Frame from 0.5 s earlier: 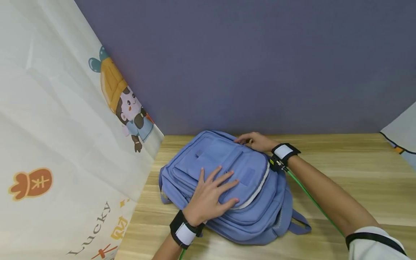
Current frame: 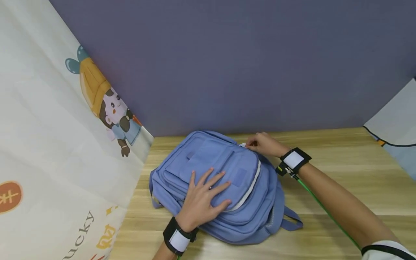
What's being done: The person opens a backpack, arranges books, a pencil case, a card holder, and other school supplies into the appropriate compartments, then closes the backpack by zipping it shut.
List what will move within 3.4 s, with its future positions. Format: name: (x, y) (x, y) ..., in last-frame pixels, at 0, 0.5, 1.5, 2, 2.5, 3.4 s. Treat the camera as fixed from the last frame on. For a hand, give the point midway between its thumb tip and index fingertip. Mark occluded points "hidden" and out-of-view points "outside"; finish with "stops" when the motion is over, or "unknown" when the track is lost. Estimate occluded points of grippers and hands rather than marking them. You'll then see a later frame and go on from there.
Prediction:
right hand: (249, 149) (266, 165) (256, 206) (253, 191) (253, 192) unknown

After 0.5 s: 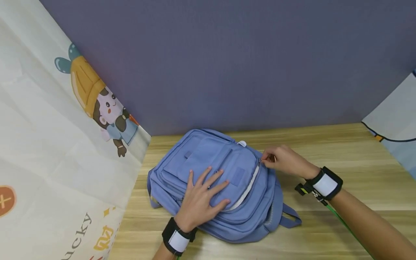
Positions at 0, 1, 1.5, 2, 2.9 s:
right hand: (265, 164) (255, 206) (251, 191) (251, 191) unknown

